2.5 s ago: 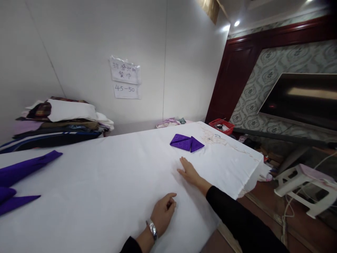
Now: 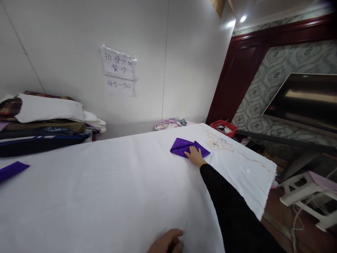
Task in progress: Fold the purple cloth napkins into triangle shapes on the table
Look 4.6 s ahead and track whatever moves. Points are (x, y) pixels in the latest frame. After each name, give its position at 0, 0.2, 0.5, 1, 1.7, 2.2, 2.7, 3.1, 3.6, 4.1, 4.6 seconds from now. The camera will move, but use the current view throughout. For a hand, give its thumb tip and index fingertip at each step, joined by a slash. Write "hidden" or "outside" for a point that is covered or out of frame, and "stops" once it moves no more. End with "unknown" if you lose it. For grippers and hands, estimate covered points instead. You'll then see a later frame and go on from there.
right hand: (185, 153)/(189, 147) (185, 156)/(189, 150) (179, 169)/(181, 160) (121, 248)/(123, 215) outside outside outside/(106, 222) outside outside (119, 250)/(128, 217) outside/(114, 229)

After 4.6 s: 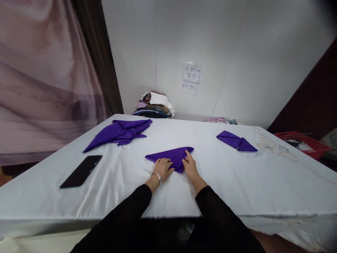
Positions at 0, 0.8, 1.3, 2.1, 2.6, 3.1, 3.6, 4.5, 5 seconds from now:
purple cloth napkin: (173, 157) (170, 155) (171, 162) (169, 161) (168, 160) (170, 164) (183, 157) (183, 166) (183, 168)
left hand: (173, 167)/(174, 163) (158, 140)/(158, 142) (152, 159)/(152, 155) (157, 160)/(158, 157) (157, 173)/(156, 178) (166, 174)/(167, 165) (152, 162)/(155, 162) (155, 150)/(155, 147) (154, 148)/(155, 150)
right hand: (182, 159)/(184, 150) (189, 159)/(189, 153) (189, 161)/(190, 154) (180, 159)/(176, 155) (169, 174)/(165, 171) (182, 152)/(181, 146) (218, 162)/(217, 160) (217, 155)/(215, 154) (217, 153)/(215, 155)

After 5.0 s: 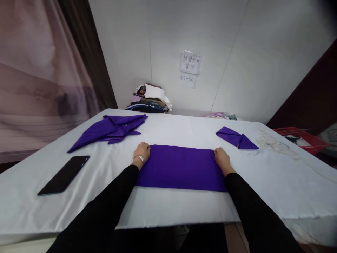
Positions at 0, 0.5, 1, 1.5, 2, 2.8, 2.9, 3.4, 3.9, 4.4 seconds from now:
left hand: (149, 147)/(150, 149) (149, 149)/(149, 146) (170, 152)/(171, 145) (163, 150)/(164, 148) (162, 147)/(164, 147) (163, 146)/(165, 147) (163, 146)/(165, 147) (161, 146)/(164, 146) (159, 146)/(163, 145) (159, 157)/(165, 156)
right hand: (216, 151)/(215, 153) (222, 151)/(220, 149) (221, 162)/(217, 163) (212, 169)/(208, 166) (209, 167)/(208, 167) (210, 166)/(208, 168) (210, 166)/(209, 168) (208, 163)/(207, 165) (217, 149)/(215, 152) (190, 163)/(190, 147)

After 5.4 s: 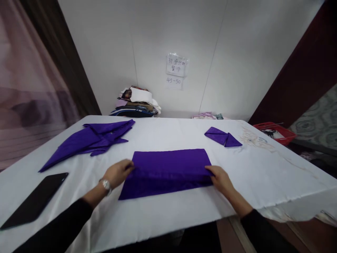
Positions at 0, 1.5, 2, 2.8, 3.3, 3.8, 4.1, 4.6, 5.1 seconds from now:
purple cloth napkin: (168, 173) (167, 171) (170, 161) (169, 159) (172, 162) (172, 161) (170, 160) (166, 157) (166, 157)
left hand: (134, 166)/(134, 168) (108, 199)/(116, 198) (139, 147)/(139, 149) (140, 143)/(138, 144) (138, 143)/(137, 146) (138, 144)/(137, 146) (136, 143)/(133, 143) (161, 169)/(163, 159) (141, 164)/(136, 156)
right hand: (213, 175)/(204, 168) (232, 184)/(231, 182) (205, 148)/(206, 149) (199, 145)/(198, 144) (199, 145)/(199, 144) (199, 145)/(199, 143) (199, 145)/(200, 141) (156, 170)/(157, 157) (203, 157)/(204, 153)

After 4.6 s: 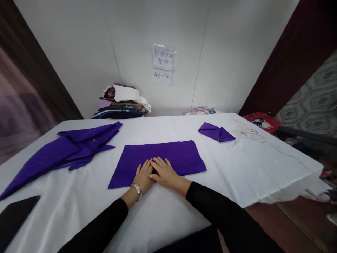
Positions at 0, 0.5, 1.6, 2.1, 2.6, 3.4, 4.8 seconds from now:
left hand: (155, 174)/(156, 163) (131, 172)/(126, 164) (140, 175)/(136, 166) (141, 174)/(134, 165) (142, 173)/(135, 165) (147, 156)/(141, 151) (138, 153)/(130, 149)
right hand: (149, 178)/(149, 164) (198, 157)/(199, 152) (194, 144)/(194, 147) (160, 172)/(161, 160) (195, 171)/(198, 161) (172, 182)/(173, 168) (172, 157)/(175, 148)

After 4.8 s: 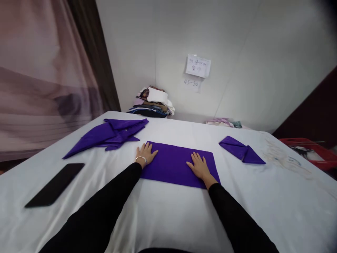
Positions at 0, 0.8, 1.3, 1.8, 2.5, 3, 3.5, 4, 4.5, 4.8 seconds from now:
left hand: (157, 150)/(151, 144) (151, 144)/(147, 140) (160, 167)/(157, 157) (156, 166)/(155, 157) (186, 174)/(179, 163) (146, 163)/(140, 156) (149, 162)/(145, 153) (140, 155)/(138, 150) (171, 152)/(169, 145) (160, 146)/(156, 140)
right hand: (187, 162)/(191, 154) (188, 163)/(191, 155) (188, 162)/(191, 155) (155, 169)/(161, 158) (209, 178)/(209, 171) (212, 181)/(208, 175) (159, 171)/(162, 160) (210, 175)/(212, 167) (173, 154)/(177, 147) (190, 151)/(194, 146)

